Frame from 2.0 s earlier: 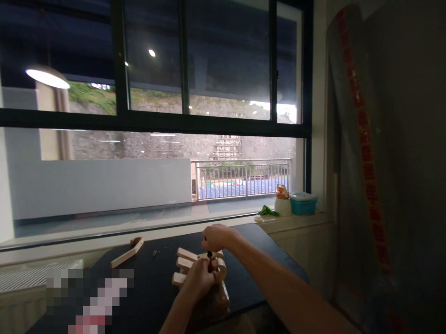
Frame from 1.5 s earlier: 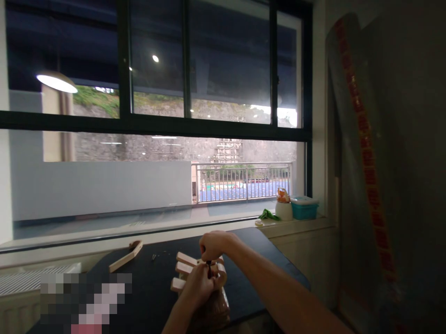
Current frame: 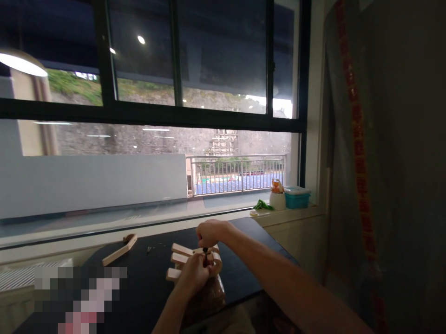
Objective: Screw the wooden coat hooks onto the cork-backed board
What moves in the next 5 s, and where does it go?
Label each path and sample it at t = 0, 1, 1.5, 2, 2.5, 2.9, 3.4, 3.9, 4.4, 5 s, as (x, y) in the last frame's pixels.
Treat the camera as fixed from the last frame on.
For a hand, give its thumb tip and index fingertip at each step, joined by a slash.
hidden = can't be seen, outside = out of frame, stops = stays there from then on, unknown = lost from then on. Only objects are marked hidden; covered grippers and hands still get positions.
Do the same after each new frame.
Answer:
smartphone: (91, 305) (91, 305) (91, 305) (91, 305) (91, 305) (91, 305) (91, 305) (93, 304) (77, 307) outside
left hand: (208, 267)/(208, 268) (208, 267)/(209, 268) (207, 267)/(209, 268) (208, 268)/(209, 268) (209, 267)/(210, 269) (207, 267)/(209, 268) (184, 267)/(188, 257) (109, 301)/(93, 287) (84, 325)/(65, 297) outside
right hand: (202, 248)/(202, 243) (202, 244)/(201, 240) (201, 241)/(201, 239) (197, 239)/(200, 235) (201, 241)/(202, 238) stops

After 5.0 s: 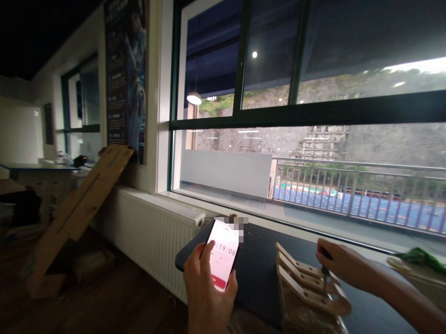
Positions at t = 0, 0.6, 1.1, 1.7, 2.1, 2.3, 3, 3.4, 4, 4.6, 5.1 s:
smartphone: (222, 254) (221, 253) (219, 246) (235, 252) stops
left hand: (225, 267)/(212, 242) (224, 264)/(212, 241) (224, 253)/(215, 232) (308, 275)/(312, 279) (326, 296)/(322, 297) (327, 295)/(321, 294) (326, 294)/(322, 294) (327, 294)/(324, 294) (325, 293)/(322, 292) stops
right hand: (318, 254)/(323, 260) (318, 254)/(324, 260) (319, 253)/(323, 258) (324, 255)/(323, 256) (325, 258)/(321, 257) (325, 258)/(321, 256) (325, 257)/(321, 254) (332, 262)/(324, 258) (325, 255)/(321, 253) (323, 254)/(318, 252) (331, 260)/(322, 256)

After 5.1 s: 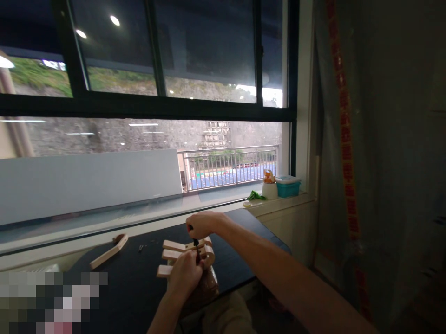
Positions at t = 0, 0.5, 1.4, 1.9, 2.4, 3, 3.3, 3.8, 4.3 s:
black-handled screwdriver: (197, 244) (198, 246) (197, 247) (198, 249) (199, 252) (200, 253) (200, 250) (197, 243) (199, 244)

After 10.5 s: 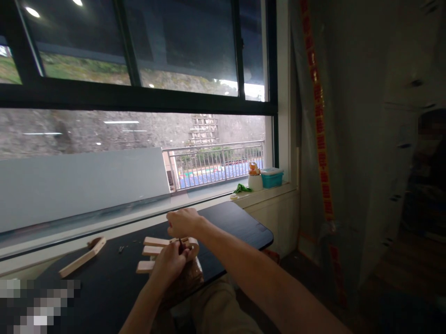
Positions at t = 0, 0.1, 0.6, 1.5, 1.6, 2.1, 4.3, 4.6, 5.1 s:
left hand: (187, 249)/(185, 250) (188, 248)/(185, 251) (186, 251)/(186, 249) (46, 302)/(71, 284) (10, 333)/(45, 311) (29, 285)/(45, 276) (185, 250)/(186, 254) stops
right hand: (170, 229)/(171, 225) (171, 228)/(171, 223) (172, 231)/(173, 222) (170, 228)/(172, 228) (170, 228)/(172, 227) (173, 227)/(174, 226) (215, 199)/(217, 194) (156, 229)/(166, 226) (160, 230)/(163, 227)

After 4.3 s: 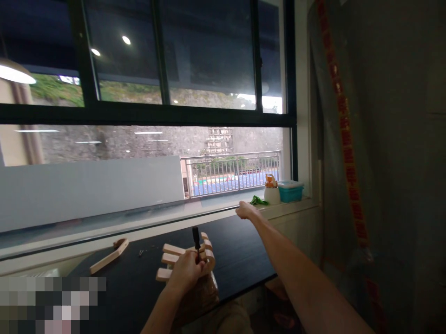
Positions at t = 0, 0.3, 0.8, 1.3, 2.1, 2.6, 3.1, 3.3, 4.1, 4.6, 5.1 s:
black-handled screwdriver: (197, 243) (196, 247) (195, 255) (195, 244) stops
right hand: (231, 211)/(233, 206) (177, 237)/(185, 235) (179, 238)/(182, 235) (241, 210)/(244, 208) (186, 239)/(189, 235) (184, 235)/(191, 235) (206, 220)/(208, 214) (185, 239)/(187, 238) (190, 236)/(190, 235) stops

